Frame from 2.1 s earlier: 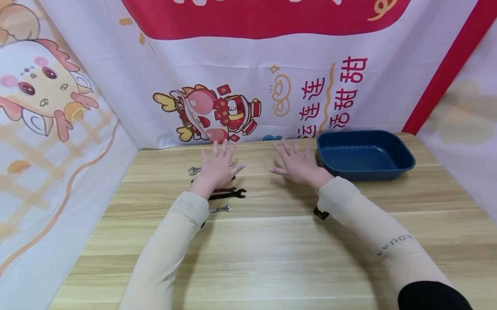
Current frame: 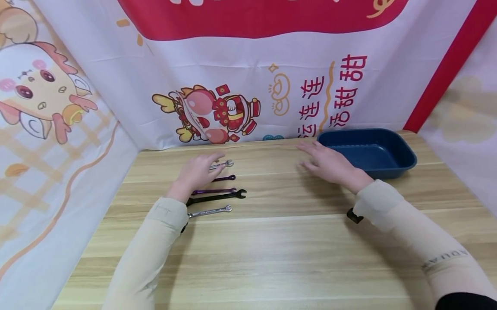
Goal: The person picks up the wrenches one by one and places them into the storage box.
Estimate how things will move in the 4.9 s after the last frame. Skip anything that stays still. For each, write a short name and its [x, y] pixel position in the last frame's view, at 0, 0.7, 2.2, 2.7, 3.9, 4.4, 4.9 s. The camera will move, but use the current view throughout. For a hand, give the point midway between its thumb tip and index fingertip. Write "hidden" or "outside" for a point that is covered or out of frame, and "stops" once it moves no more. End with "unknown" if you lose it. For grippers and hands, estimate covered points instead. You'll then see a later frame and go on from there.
dark blue plastic storage box: [367, 153] [367, 153] [365, 153] [364, 155] [359, 157] [353, 158] [347, 159]
left hand: [222, 160] [218, 169] [217, 189] [215, 188] stops
right hand: [295, 155] [309, 156] [313, 161] [310, 164] [304, 166] [299, 166] [295, 167]

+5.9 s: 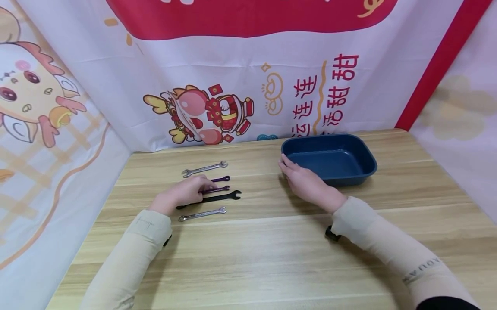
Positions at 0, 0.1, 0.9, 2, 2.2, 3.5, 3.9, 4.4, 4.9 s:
dark blue plastic storage box: [329, 159] [328, 159] [317, 160] [307, 163] stops
purple wrench: [208, 190] [208, 190] [207, 190] [206, 190] [206, 190] [208, 177] [211, 174] [216, 173] [225, 170]
left hand: [206, 191] [206, 191] [205, 191] [204, 191] [203, 190] [206, 178] [209, 175] [214, 174] [225, 172]
right hand: [278, 170] [277, 171] [267, 174] [255, 177] [253, 177] [289, 165] [308, 160] [324, 159] [332, 161]

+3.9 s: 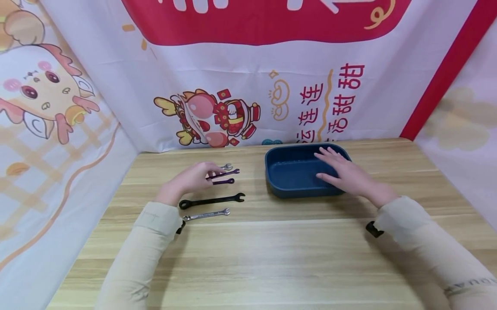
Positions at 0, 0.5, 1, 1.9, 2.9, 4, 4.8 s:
purple wrench: [217, 176] [222, 174] [231, 172] [258, 170] [282, 165] [304, 170] [309, 175]
left hand: [215, 177] [220, 175] [230, 174] [256, 171] [279, 167] [301, 171] [306, 176]
right hand: [312, 165] [329, 165] [336, 167] stops

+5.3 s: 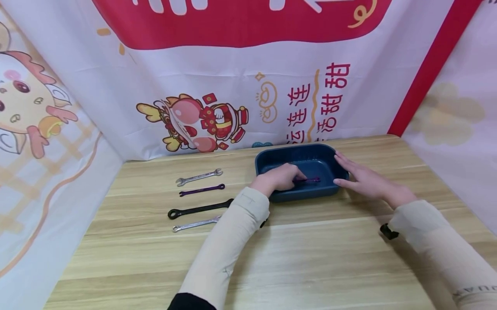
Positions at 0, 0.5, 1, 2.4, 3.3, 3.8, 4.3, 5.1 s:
left hand: [296, 182] [297, 184] [297, 184] [297, 182] [288, 175] [283, 172] [269, 169] [239, 169]

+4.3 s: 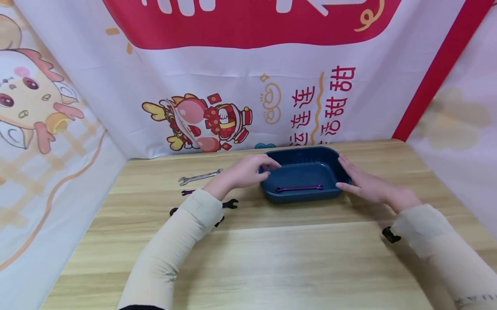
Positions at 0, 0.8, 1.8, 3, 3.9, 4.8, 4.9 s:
purple wrench: [189, 192] [189, 192] [189, 192] [189, 192] [204, 190] stops
left hand: [272, 170] [242, 170] [209, 181] [202, 187] stops

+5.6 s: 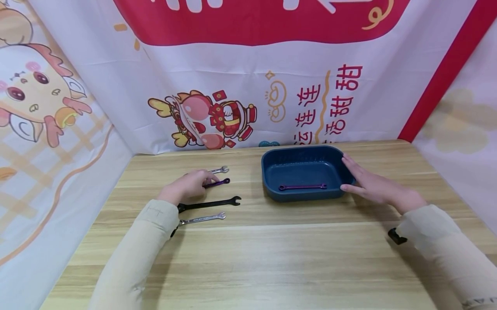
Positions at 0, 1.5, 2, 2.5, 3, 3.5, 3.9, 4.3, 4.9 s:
purple wrench: [209, 185] [212, 181] [218, 179] [222, 177] [228, 173] [233, 169] [240, 167] [249, 167] [259, 166]
left hand: [208, 187] [209, 182] [216, 180] [222, 178] [225, 174] [230, 171] [238, 169] [245, 169] [255, 168]

